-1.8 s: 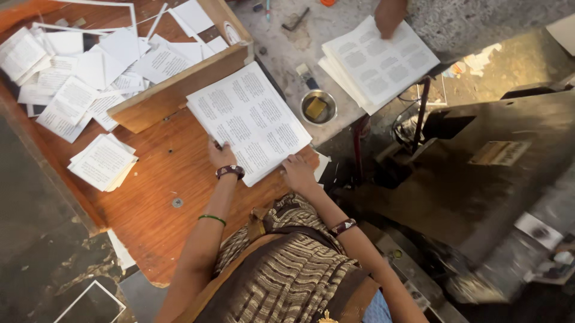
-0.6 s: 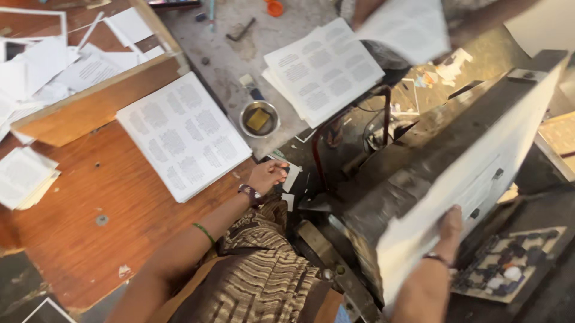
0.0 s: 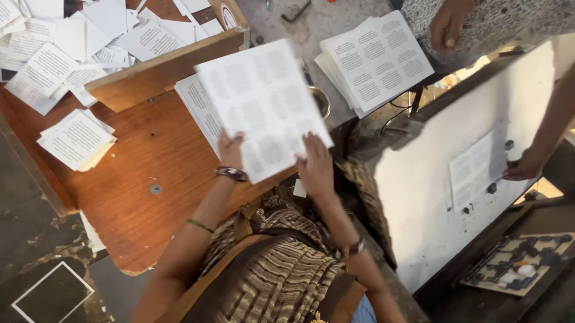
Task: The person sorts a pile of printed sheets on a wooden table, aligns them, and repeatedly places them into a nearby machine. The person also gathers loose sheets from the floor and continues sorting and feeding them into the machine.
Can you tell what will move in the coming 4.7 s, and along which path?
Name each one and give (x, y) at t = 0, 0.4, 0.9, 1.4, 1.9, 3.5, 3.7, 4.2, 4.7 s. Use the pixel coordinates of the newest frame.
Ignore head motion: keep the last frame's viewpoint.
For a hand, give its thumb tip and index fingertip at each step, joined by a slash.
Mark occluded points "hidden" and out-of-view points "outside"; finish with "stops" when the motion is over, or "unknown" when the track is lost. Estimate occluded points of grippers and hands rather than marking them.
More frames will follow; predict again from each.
printed sheet: (263, 109) (239, 115) (234, 112) (234, 112) (234, 112) hidden hidden hidden hidden
printed sheet: (478, 167) hidden hidden hidden (411, 138) (233, 112) (233, 112) (233, 112) hidden
printed sheet: (377, 61) (377, 61) (377, 61) (377, 61) (377, 61) hidden hidden (356, 125) (239, 111)
left hand: (243, 132)/(234, 121) (218, 134)/(207, 124) (208, 139)/(189, 126) (218, 136)/(201, 120) (331, 148)/(326, 130) (254, 135)/(248, 120) (300, 150)/(303, 140) (314, 136)/(309, 119) (213, 122)/(207, 110)
right hand: (298, 153)/(306, 135) (289, 108)/(301, 97) (395, 145)/(394, 143) (553, 233)/(556, 232) (371, 177)/(375, 173) outside (545, 228)/(551, 230) (328, 176)/(339, 159) (271, 171)/(274, 159)

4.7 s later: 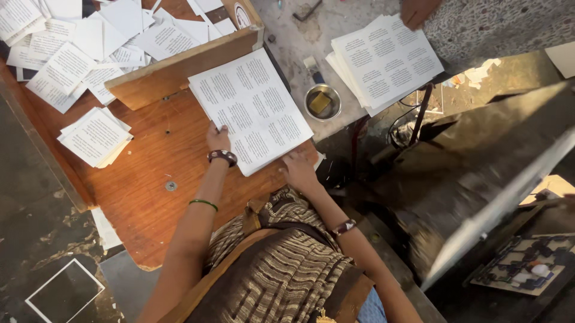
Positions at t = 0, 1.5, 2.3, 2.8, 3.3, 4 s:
printed sheet: hidden (469, 193) (252, 110) (246, 111) stops
printed sheet: (388, 60) hidden hidden hidden hidden (353, 117)
left hand: (225, 121)/(220, 109) (325, 151)/(328, 136) (229, 125)/(220, 113) (219, 129)/(202, 114) (273, 135)/(268, 118) (319, 135)/(305, 120)
right hand: (282, 170)/(285, 158) (441, 188)/(453, 178) (284, 168)/(287, 155) (341, 164)/(337, 158) unknown

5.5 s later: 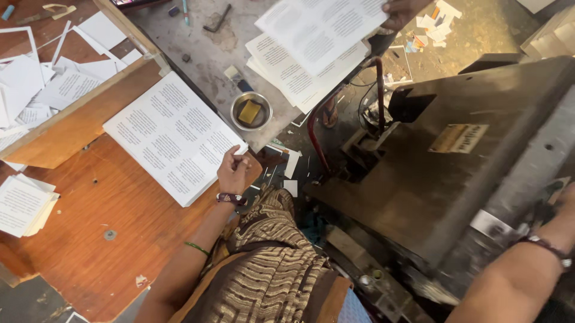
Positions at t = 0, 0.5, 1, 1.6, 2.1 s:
printed sheet: hidden (373, 115) (191, 132) (189, 132) (175, 136)
left hand: (245, 161)/(239, 148) (289, 151)/(285, 137) (177, 152)/(168, 142) (172, 158)/(152, 151) (204, 157)/(192, 145)
right hand: (570, 166)/(570, 167) (344, 162)/(355, 148) (240, 184)/(241, 168) (265, 164)/(261, 159) outside/(574, 158)

